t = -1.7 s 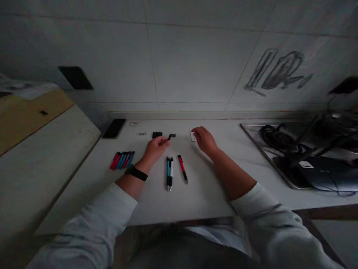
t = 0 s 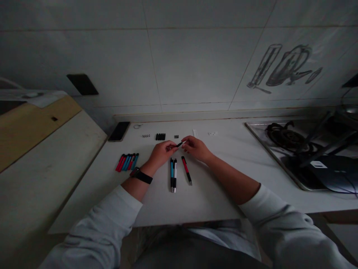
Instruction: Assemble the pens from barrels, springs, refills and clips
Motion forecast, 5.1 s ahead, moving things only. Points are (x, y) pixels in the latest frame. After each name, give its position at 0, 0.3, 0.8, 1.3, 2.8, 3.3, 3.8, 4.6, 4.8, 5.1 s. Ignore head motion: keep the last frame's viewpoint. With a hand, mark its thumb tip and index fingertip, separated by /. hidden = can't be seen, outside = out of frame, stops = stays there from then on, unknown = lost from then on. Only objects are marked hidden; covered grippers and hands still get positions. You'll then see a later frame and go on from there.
right hand: (182, 146)/(181, 143) (181, 147)/(183, 147) (183, 147)/(184, 146) (186, 135)/(183, 136) (178, 138)/(175, 137) (179, 138)/(177, 138) (180, 138)/(178, 138) (182, 138)/(180, 138) (183, 133)/(181, 127) (182, 147)/(182, 142)

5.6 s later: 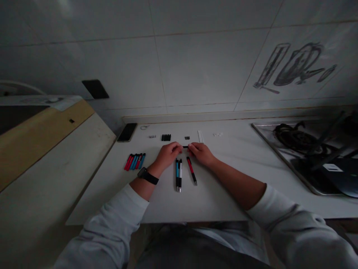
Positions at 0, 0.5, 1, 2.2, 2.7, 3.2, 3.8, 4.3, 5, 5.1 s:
black pen grip section: (186, 147) (185, 146) (185, 146) (186, 149) (185, 149) (185, 149) (184, 150) (168, 137) stops
left hand: (182, 147)/(182, 151) (180, 144)/(179, 152) (180, 144)/(178, 152) (144, 139)/(146, 139) unknown

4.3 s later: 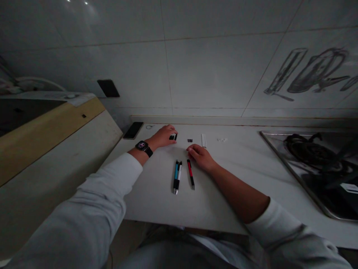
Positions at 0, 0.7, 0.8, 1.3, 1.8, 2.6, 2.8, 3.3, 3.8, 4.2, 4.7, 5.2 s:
blue pen barrel: (176, 170) (176, 170) (176, 170) (176, 170) (176, 170) (176, 171) (172, 172) (173, 147) (184, 146) (184, 147) (184, 148) (185, 150)
black pen grip section: (175, 184) (175, 184) (175, 184) (175, 184) (175, 184) (175, 183) (169, 183) (181, 155) (193, 147) (193, 147) (193, 149) (194, 152)
left hand: (175, 142)/(178, 134) (174, 143)/(176, 136) (174, 143)/(176, 135) (184, 141)/(186, 135) (182, 149)/(184, 147) (179, 160)/(178, 159) (176, 161)/(178, 159) (169, 138)/(169, 140) (179, 147)/(179, 145) stops
right hand: (189, 149)/(187, 152) (188, 150)/(187, 153) (188, 150)/(187, 153) (190, 153)/(189, 152) (192, 163)/(191, 156) (188, 164)/(187, 159) (187, 165)/(185, 161) (185, 153)/(182, 160) (196, 145)/(194, 151) (195, 149)/(194, 148) (193, 151)/(194, 149) (192, 152)/(193, 152)

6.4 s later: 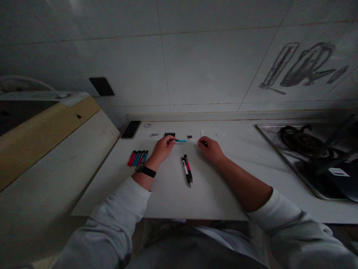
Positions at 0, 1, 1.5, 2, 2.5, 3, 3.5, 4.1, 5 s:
blue pen barrel: (180, 140) (179, 145) (155, 148) (148, 159) stops
black pen grip section: (204, 143) (201, 147) (200, 147) (200, 147) (200, 147) (201, 147) (194, 148) (188, 144) (187, 144)
thin white ink refill: (192, 142) (191, 145) (191, 145) (191, 145) (191, 145) (190, 145) (193, 139) (199, 135) (206, 136)
left hand: (174, 142)/(176, 140) (174, 142)/(178, 142) (154, 141)/(150, 144) (157, 150)/(148, 155) (153, 152)/(151, 151) (157, 143)/(156, 143) (192, 151)/(191, 148) (187, 149)/(187, 148) (186, 149)/(185, 147)
right hand: (199, 144)/(198, 144) (197, 148)/(196, 149) (198, 149)/(196, 148) (198, 149)/(196, 148) (197, 149)/(196, 148) (197, 148)/(195, 148) (193, 143)/(193, 143) (197, 139)/(198, 141) (210, 135)/(209, 135)

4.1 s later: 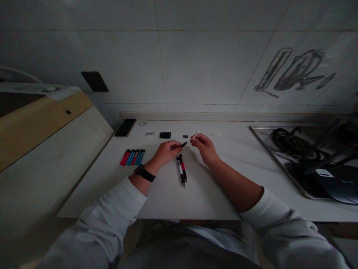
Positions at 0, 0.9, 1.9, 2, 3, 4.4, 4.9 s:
thin white ink refill: (195, 134) (202, 136) (201, 141) (201, 141) (199, 137) stops
left hand: (183, 149)/(183, 148) (181, 149)/(181, 147) (181, 149)/(181, 148) (181, 150)/(181, 148) (179, 146)/(178, 144) stops
right hand: (192, 139)/(193, 141) (205, 135)/(204, 136) (204, 145)/(201, 141) (204, 145)/(201, 142) (201, 142)/(199, 140) (224, 133)/(222, 133) (222, 135)/(221, 133)

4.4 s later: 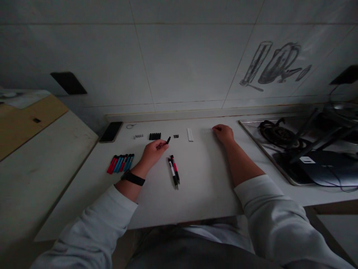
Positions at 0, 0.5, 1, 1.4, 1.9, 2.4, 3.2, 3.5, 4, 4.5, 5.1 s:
black pen grip section: (168, 140) (169, 141) (169, 142) (169, 142) (170, 142) (175, 145) (175, 148) (176, 146) (175, 147) (179, 161) (182, 149)
left hand: (168, 146)/(167, 144) (168, 147)/(167, 145) (168, 147)/(168, 145) (169, 148)/(168, 146) (169, 148)/(168, 146) (171, 148)/(172, 146) (172, 148)/(170, 154) (172, 146)/(170, 153) (172, 147)/(170, 153) (172, 148)/(171, 153) (166, 145)/(169, 147)
right hand: (214, 130)/(213, 129) (213, 131)/(212, 130) (212, 132)/(211, 131) (213, 133)/(213, 130) (214, 132)/(213, 131) (182, 144)/(179, 140) (179, 147)/(180, 153) (179, 145)/(179, 150) (178, 147)/(178, 150) (176, 150)/(175, 147) (182, 152)/(177, 149)

